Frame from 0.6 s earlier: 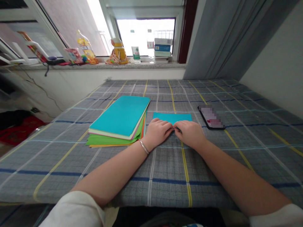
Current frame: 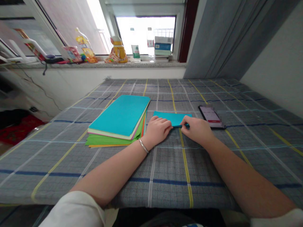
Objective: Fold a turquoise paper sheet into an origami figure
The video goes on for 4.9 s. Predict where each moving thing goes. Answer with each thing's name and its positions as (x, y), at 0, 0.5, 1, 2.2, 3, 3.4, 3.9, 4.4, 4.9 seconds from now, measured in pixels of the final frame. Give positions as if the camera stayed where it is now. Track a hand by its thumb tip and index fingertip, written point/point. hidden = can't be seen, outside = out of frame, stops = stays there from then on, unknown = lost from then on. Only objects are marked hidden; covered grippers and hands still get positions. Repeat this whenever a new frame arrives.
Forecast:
turquoise paper sheet: (174, 120) (174, 119) (174, 118) (174, 118) (175, 120) (176, 119) (179, 118) (180, 122) (180, 122)
left hand: (173, 127)/(169, 129) (170, 125)/(168, 127) (170, 125)/(167, 127) (171, 126)/(171, 127) (168, 129)/(168, 130) (165, 127)/(165, 128) (161, 126)/(161, 126) (159, 122)/(160, 122) (161, 125)/(162, 120)
right hand: (184, 126)/(184, 126) (193, 123)/(192, 121) (196, 121)/(195, 120) (178, 126)/(179, 128) (182, 127)/(181, 129) (187, 125)/(186, 125) (195, 122)/(194, 121) (191, 129)/(188, 130) (194, 127)/(199, 124)

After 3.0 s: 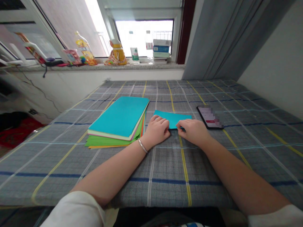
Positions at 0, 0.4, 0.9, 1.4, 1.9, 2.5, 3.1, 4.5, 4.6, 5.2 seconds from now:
left hand: (167, 129)/(167, 130) (163, 128)/(164, 128) (159, 127)/(159, 127) (158, 122)/(159, 122) (160, 126)/(161, 121) (158, 122)/(162, 113) (170, 128)/(169, 125) (163, 120)/(161, 114) (164, 120)/(161, 115) (161, 118)/(159, 119)
right hand: (180, 128)/(179, 129) (185, 125)/(184, 125) (193, 122)/(192, 121) (189, 130)/(186, 130) (192, 127)/(197, 124) (184, 120)/(185, 122) (174, 126)/(170, 122) (183, 118)/(186, 118) (184, 117)/(187, 117) (185, 116)/(189, 116)

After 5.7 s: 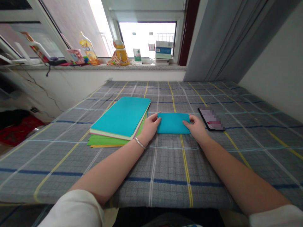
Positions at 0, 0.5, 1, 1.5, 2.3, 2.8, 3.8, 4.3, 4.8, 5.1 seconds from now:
turquoise paper sheet: (174, 124) (175, 124) (175, 125) (174, 126) (173, 128) (174, 132) (179, 131) (176, 133) (172, 127) (171, 126)
left hand: (162, 119)/(162, 113) (163, 120)/(158, 113) (162, 119)/(160, 115) (161, 116)/(159, 115) (161, 117)/(160, 116) (166, 119)/(165, 116) (168, 117)/(167, 118) (166, 118)/(167, 116) (159, 114)/(159, 113) (157, 116)/(159, 114)
right hand: (182, 121)/(187, 121) (184, 118)/(188, 120) (184, 120)/(187, 114) (185, 118)/(185, 115) (182, 122)/(182, 121) (175, 123)/(173, 122) (181, 120)/(181, 120) (177, 123)/(175, 122) (180, 121)/(179, 118) (181, 120)/(180, 117)

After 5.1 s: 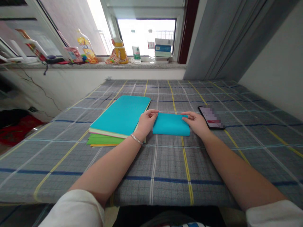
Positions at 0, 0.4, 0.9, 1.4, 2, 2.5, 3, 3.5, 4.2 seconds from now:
turquoise paper sheet: (171, 124) (172, 126) (172, 128) (173, 128) (174, 128) (175, 128) (175, 129) (172, 127) (171, 129)
left hand: (157, 114)/(159, 112) (157, 118)/(159, 118) (158, 121)/(159, 123) (162, 123)/(161, 124) (168, 127)/(162, 125) (170, 130)/(170, 121) (173, 134)/(171, 121) (173, 136)/(171, 121) (166, 139)/(167, 123)
right hand: (182, 119)/(180, 115) (181, 121)/(179, 118) (181, 121)/(179, 120) (181, 121)/(180, 120) (181, 121)/(180, 120) (182, 120)/(179, 120) (178, 123)/(175, 123) (173, 133)/(174, 134) (171, 138)/(179, 135)

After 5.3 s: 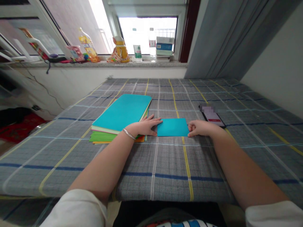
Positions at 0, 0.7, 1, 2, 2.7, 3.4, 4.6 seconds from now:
turquoise paper sheet: (172, 127) (172, 118) (174, 118) (173, 118) (172, 117) (172, 115) (173, 121)
left hand: (156, 136)/(163, 121) (166, 117)/(161, 112) (168, 118)/(165, 116) (174, 123)/(173, 123) (161, 112)/(161, 113) (157, 109)/(157, 111) (170, 125)/(171, 126)
right hand: (190, 137)/(192, 133) (179, 123)/(178, 124) (179, 122)/(179, 123) (177, 123)/(174, 124) (187, 119)/(185, 119) (191, 116)/(190, 116) (178, 124)/(177, 126)

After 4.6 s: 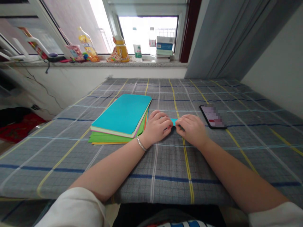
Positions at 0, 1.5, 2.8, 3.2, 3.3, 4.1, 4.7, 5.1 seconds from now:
turquoise paper sheet: (174, 122) (174, 122) (176, 118) (178, 117) (178, 118) (180, 124) (181, 126) (176, 121)
left hand: (171, 126)/(171, 127) (159, 120)/(160, 121) (162, 120)/(163, 120) (159, 117)/(161, 114) (162, 117)/(161, 114) (173, 136)/(171, 133) (170, 128)/(170, 129) (164, 121)/(163, 121)
right hand: (178, 125)/(177, 127) (188, 122)/(185, 123) (186, 117)/(187, 115) (186, 119)/(186, 114) (185, 118)/(186, 116) (191, 123)/(185, 117) (191, 117)/(192, 116) (188, 126)/(182, 125)

